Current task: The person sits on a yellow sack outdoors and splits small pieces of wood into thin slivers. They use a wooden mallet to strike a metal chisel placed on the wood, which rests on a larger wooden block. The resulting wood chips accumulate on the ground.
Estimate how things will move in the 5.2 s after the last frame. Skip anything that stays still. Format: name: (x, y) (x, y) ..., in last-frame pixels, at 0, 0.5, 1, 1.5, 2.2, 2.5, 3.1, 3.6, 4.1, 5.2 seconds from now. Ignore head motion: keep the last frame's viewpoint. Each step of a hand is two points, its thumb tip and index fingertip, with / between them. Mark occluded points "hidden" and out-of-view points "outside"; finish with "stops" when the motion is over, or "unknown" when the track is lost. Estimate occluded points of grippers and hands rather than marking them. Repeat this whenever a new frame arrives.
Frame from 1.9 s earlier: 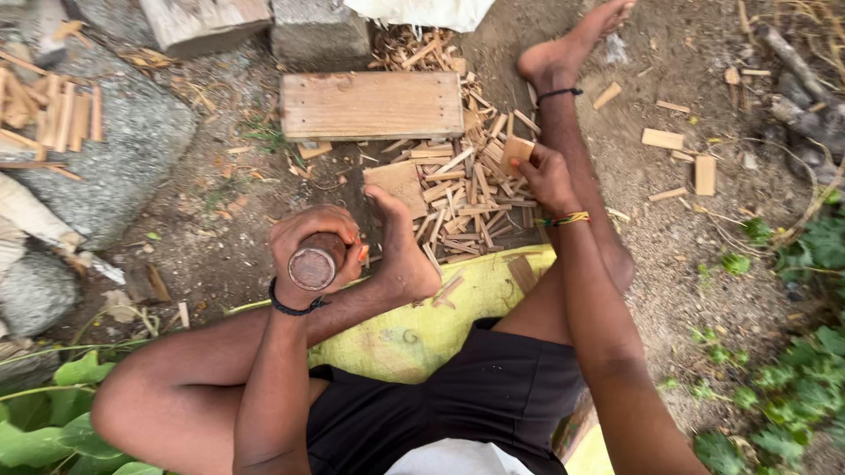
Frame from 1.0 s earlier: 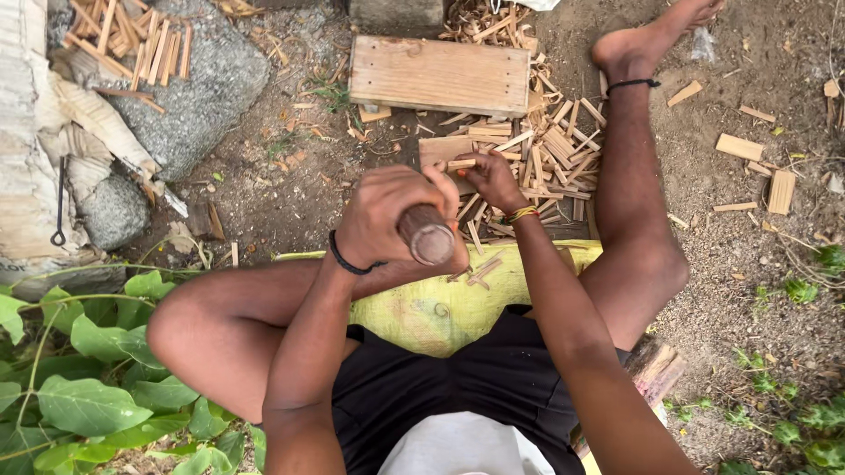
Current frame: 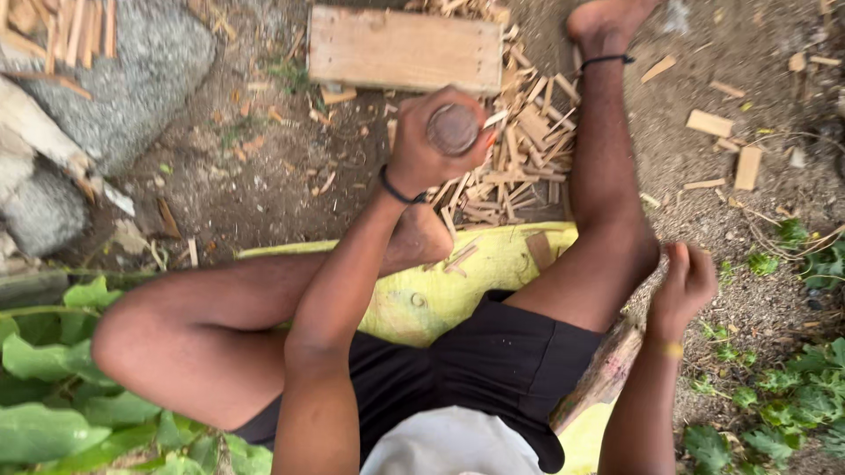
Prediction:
metal chisel with round brown handle: (452, 131) (457, 160) (451, 81) (496, 70) (490, 76) (485, 94) (467, 149) (481, 198) (509, 166) (474, 97)
wooden mallet with dark handle: (605, 369) (605, 369) (629, 366) (714, 321) (760, 183) (685, 180) (512, 216) (516, 244) (516, 244) (512, 216)
left hand: (490, 136)/(479, 120) (488, 171)/(475, 147) (487, 99)/(472, 93) (520, 103)/(513, 67) (514, 107)/(506, 66) (512, 125)/(500, 87) (501, 175)/(490, 126) (514, 217)/(506, 170) (515, 183)/(521, 138) (511, 108)/(492, 93)
right hand: (678, 249)/(670, 246) (652, 334)/(682, 346) (579, 379)/(611, 387) (637, 361)/(655, 355) (649, 226)/(721, 199) (627, 251)/(629, 231) (512, 181)/(534, 149) (453, 150)/(463, 132) (433, 142)/(440, 125) (544, 266)/(552, 200)

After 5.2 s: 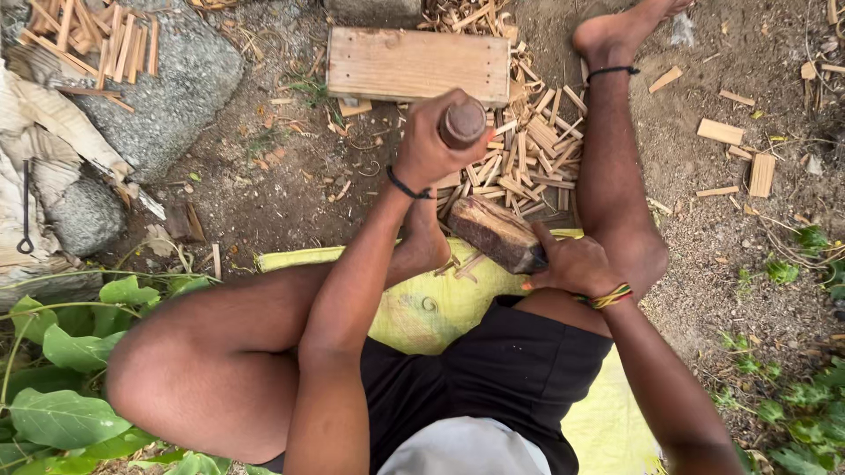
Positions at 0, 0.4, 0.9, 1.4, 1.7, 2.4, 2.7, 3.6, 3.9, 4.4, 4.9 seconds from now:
metal chisel with round brown handle: (461, 124) (467, 113) (498, 95) (504, 94) (493, 101) (485, 93) (483, 99) (473, 118) (476, 121) (476, 109) (472, 69)
wooden mallet with dark handle: (498, 234) (509, 241) (781, 199) (750, 142) (536, 94) (577, 91) (482, 93) (766, 113) (735, 107) (721, 121) (748, 131)
left hand: (495, 134)/(477, 121) (493, 134)/(488, 99) (516, 126)/(510, 81) (519, 121)/(514, 80) (518, 124)/(509, 87) (512, 113)/(501, 69) (499, 126)/(483, 105) (501, 135)/(481, 112) (500, 139)/(485, 115) (496, 116)/(480, 94) (503, 101)/(493, 75)
right hand: (532, 288)/(540, 224) (557, 290)/(564, 229) (726, 204)/outside (708, 150)/(744, 125) (610, 156)/(698, 58) (624, 139)/(750, 16) (594, 160)/(628, 34) (681, 178)/(763, 135) (664, 181)/(745, 137) (658, 187)/(740, 143) (670, 177)/(756, 143)

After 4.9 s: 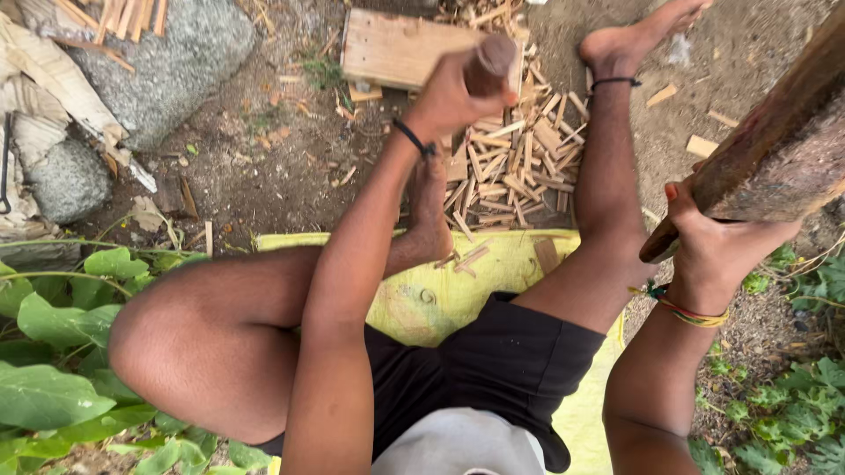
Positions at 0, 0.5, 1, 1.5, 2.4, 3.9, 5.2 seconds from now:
metal chisel with round brown handle: (490, 65) (479, 73) (493, 86) (490, 85) (486, 82) (490, 101) hidden
wooden mallet with dark handle: (779, 139) (821, 154) (817, 149) (565, 101) (699, 84) (752, 97) (531, 110)
left hand: (517, 100)/(510, 74) (509, 111)/(500, 87) (516, 113)/(511, 81) (509, 137)/(506, 89) (499, 116)/(493, 97) (515, 112)/(499, 87) (485, 134)/(476, 87)
right hand: (670, 187)/(751, 161) (760, 164)/(800, 141) (736, 168)/(803, 117) (599, 162)/(679, 60) (619, 158)/(747, 62) (641, 188)/(775, 127) (602, 167)/(653, 84)

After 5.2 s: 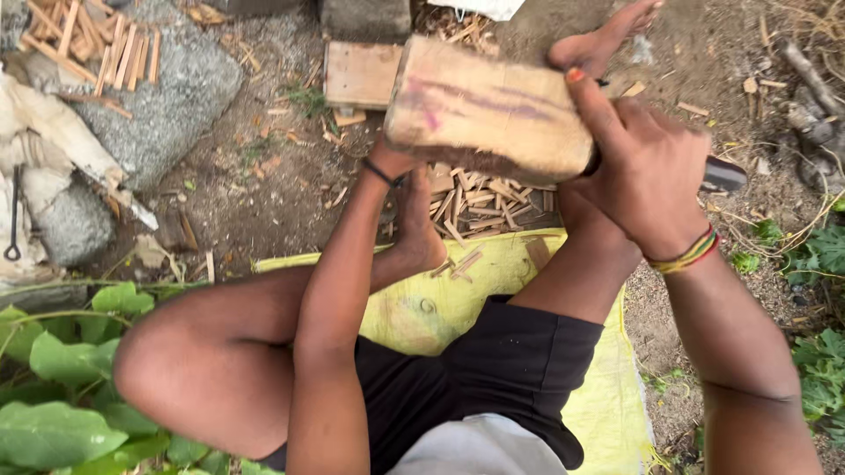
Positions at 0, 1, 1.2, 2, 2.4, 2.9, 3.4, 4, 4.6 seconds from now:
metal chisel with round brown handle: hidden (443, 109) (449, 105) (446, 111) (452, 116) (460, 107) hidden hidden (429, 138)
wooden mallet with dark handle: (491, 111) (589, 80) (607, 92) (628, 93) (626, 100) (660, 96) (516, 91) (478, 119) (516, 136)
left hand: (458, 139)/(445, 96) (474, 134)/(458, 114) (475, 126)/(461, 100) (474, 129)/(454, 104) (476, 133)/(460, 110) (483, 131)/(475, 93) (472, 139)/(466, 94) (448, 153)/(442, 124) (448, 157)/(436, 129)
right hand: (566, 159)/(598, 75) (587, 185)/(667, 91) (596, 179)/(688, 97) (615, 171)/(706, 98) (618, 186)/(699, 113) (612, 182)/(724, 113) (562, 159)/(625, 62) (562, 159)/(560, 85) (565, 210)/(589, 123)

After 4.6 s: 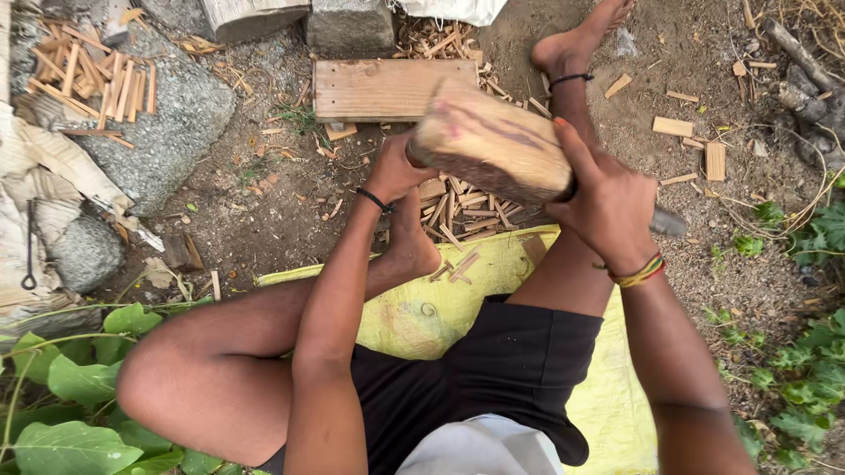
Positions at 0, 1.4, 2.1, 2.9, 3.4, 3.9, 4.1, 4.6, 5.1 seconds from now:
metal chisel with round brown handle: (417, 153) (522, 199) (376, 342) (365, 337) (368, 342) (361, 337) (359, 331) (362, 323) (362, 374)
wooden mallet with dark handle: (494, 142) (624, 358) (624, 338) stops
small flat wood piece: (508, 146) (508, 146) (508, 146) (508, 146) (508, 146) (494, 146) (493, 151) (528, 164) (567, 212)
left hand: (437, 170)/(423, 144) (527, 221)/(511, 189) (398, 360)/(387, 349) (384, 357)/(378, 349) (382, 365)/(378, 355) (374, 359)/(370, 349) (374, 356)/(368, 347) (376, 341)/(370, 336) (524, 288)/(518, 262)
right hand: (551, 209)/(559, 123) (618, 386)/(651, 378) (445, 209)/(441, 166) (383, 201)/(383, 175) (484, 175)/(492, 156) (494, 149)/(505, 131) (489, 157)/(498, 140) (528, 171)/(530, 162) (558, 228)/(560, 217)

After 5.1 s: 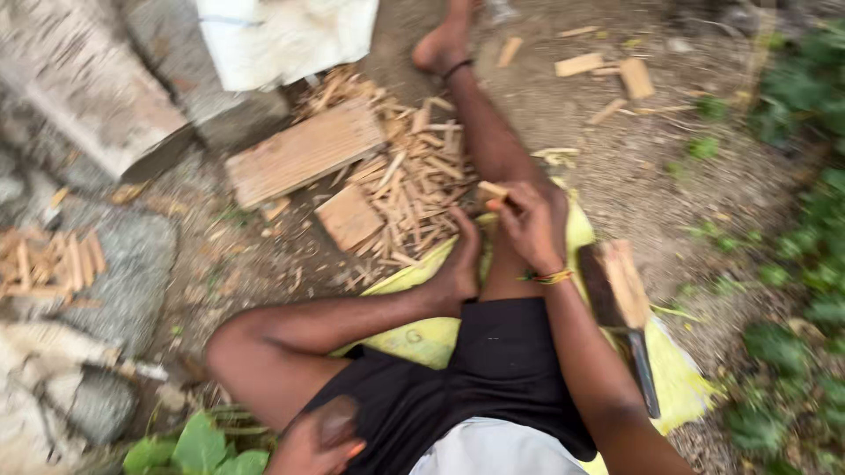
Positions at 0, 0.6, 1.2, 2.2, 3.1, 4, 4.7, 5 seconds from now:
metal chisel with round brown handle: (335, 422) (248, 362) (131, 280) (80, 260) (159, 185) (292, 174) (356, 184) (284, 158)
small flat wood piece: (494, 190) (488, 223) (371, 201) (346, 217) (332, 215) hidden hidden hidden
left hand: (465, 287)/(460, 258) (473, 296)/(438, 233) (168, 293)/(102, 267) (109, 267)/(62, 271) (179, 194)/(135, 174) (321, 169)/(300, 164) (377, 201)/(356, 175) (317, 158)/(303, 153)
right hand: (494, 207)/(492, 195) (493, 233)/(494, 219) (378, 211)/(372, 198) (357, 216)/(346, 207) (397, 171)/(396, 152) (612, 289)/(641, 284) (604, 327)/(656, 286) (603, 323)/(647, 292)

